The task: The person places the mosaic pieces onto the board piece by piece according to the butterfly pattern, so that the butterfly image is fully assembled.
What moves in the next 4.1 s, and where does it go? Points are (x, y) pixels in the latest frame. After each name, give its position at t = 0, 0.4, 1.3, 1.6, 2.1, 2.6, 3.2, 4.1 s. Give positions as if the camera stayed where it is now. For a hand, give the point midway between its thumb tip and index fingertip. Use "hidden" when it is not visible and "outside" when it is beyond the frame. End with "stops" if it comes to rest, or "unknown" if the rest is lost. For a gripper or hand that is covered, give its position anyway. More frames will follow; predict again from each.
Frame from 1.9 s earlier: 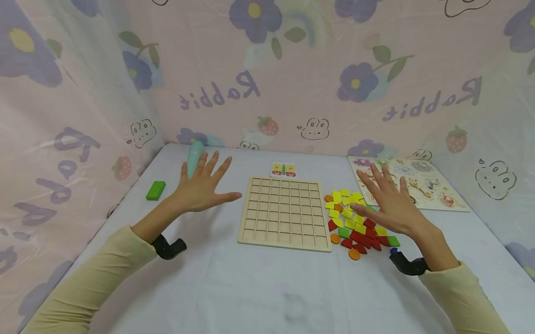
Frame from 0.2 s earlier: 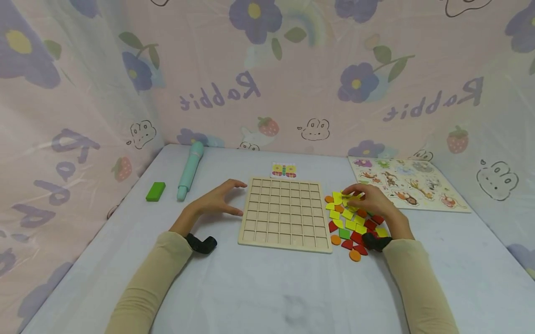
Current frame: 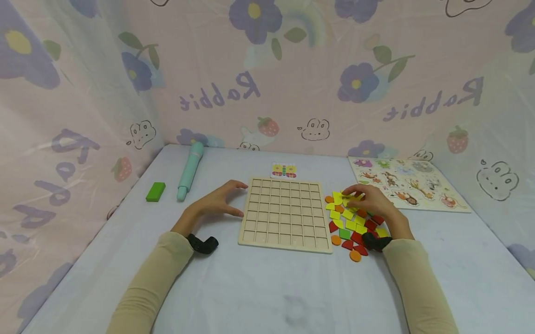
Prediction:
yellow quarter-circle tile: (346, 201) (346, 201) (345, 201) (345, 201) (343, 196) (296, 187) (259, 186) (255, 191)
right hand: (349, 200) (348, 201) (345, 203) (346, 204) (344, 199) (297, 190) (260, 188) (256, 190)

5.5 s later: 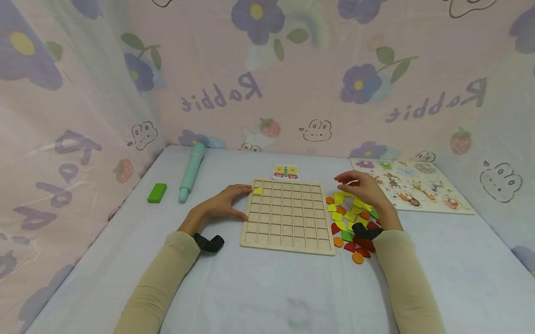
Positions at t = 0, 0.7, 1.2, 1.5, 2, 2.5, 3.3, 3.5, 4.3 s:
yellow square tile: (347, 194) (347, 194) (345, 188) (324, 181) (278, 185) (266, 190) stops
right hand: (341, 183) (351, 192) (346, 188) (326, 181) (279, 185) (267, 191) (272, 188) (287, 185) (341, 200)

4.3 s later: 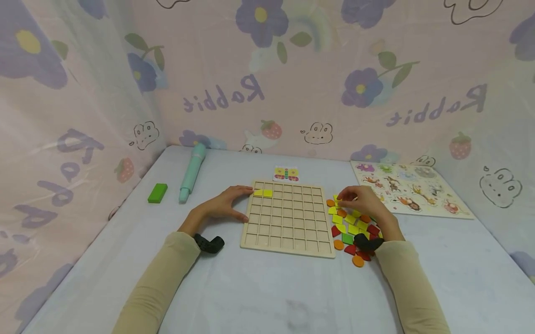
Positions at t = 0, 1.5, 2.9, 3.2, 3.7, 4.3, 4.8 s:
yellow quarter-circle tile: (339, 202) (342, 200) (277, 193) stops
right hand: (342, 203) (346, 203) (279, 195) (279, 195) (280, 193) (313, 190) (332, 200)

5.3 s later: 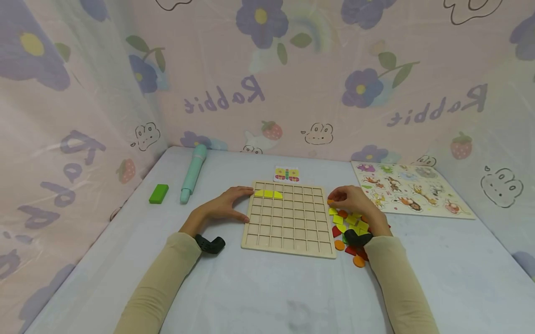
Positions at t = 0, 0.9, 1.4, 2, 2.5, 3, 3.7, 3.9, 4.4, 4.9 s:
orange round tile: (332, 201) (309, 192) (289, 195) stops
yellow quarter-circle tile: (367, 210) (367, 210) (367, 210) (367, 210) (367, 210) (367, 210) (367, 210) (364, 207) (365, 205) (329, 191)
right hand: (333, 203) (310, 193) (289, 196) (290, 196) (302, 192) (356, 200) (367, 210) (365, 209) (365, 208) (331, 194)

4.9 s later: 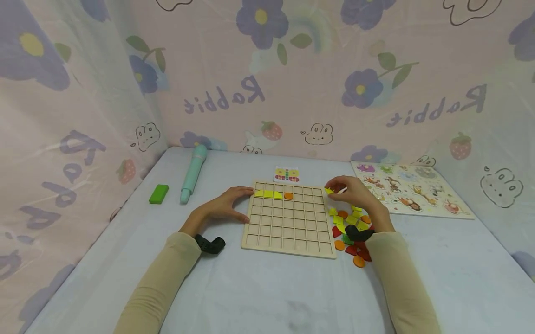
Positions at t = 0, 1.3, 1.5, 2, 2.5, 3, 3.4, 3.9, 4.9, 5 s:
yellow quarter-circle tile: (329, 191) (298, 197) stops
yellow square tile: (336, 192) (336, 192) (336, 192) (336, 192) (336, 192) (335, 193) (332, 192) (310, 195) stops
right hand: (331, 194) (301, 198) (301, 197) (302, 195) (335, 190) (338, 194) (334, 193) (312, 196) (313, 197) (318, 197)

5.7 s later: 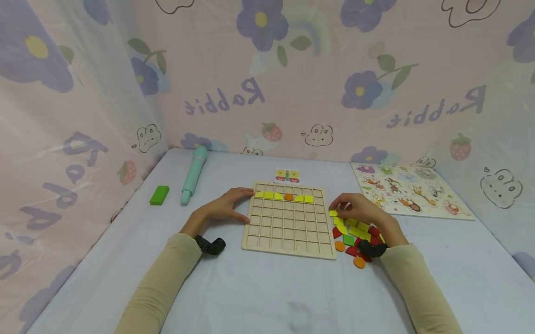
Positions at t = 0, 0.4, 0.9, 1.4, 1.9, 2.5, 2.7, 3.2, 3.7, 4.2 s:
yellow quarter-circle tile: (333, 212) (338, 205) (338, 206) (321, 198) stops
right hand: (337, 213) (340, 209) (339, 209) (323, 200) (319, 200) (319, 201) (319, 200) (335, 210) (339, 222) (338, 218)

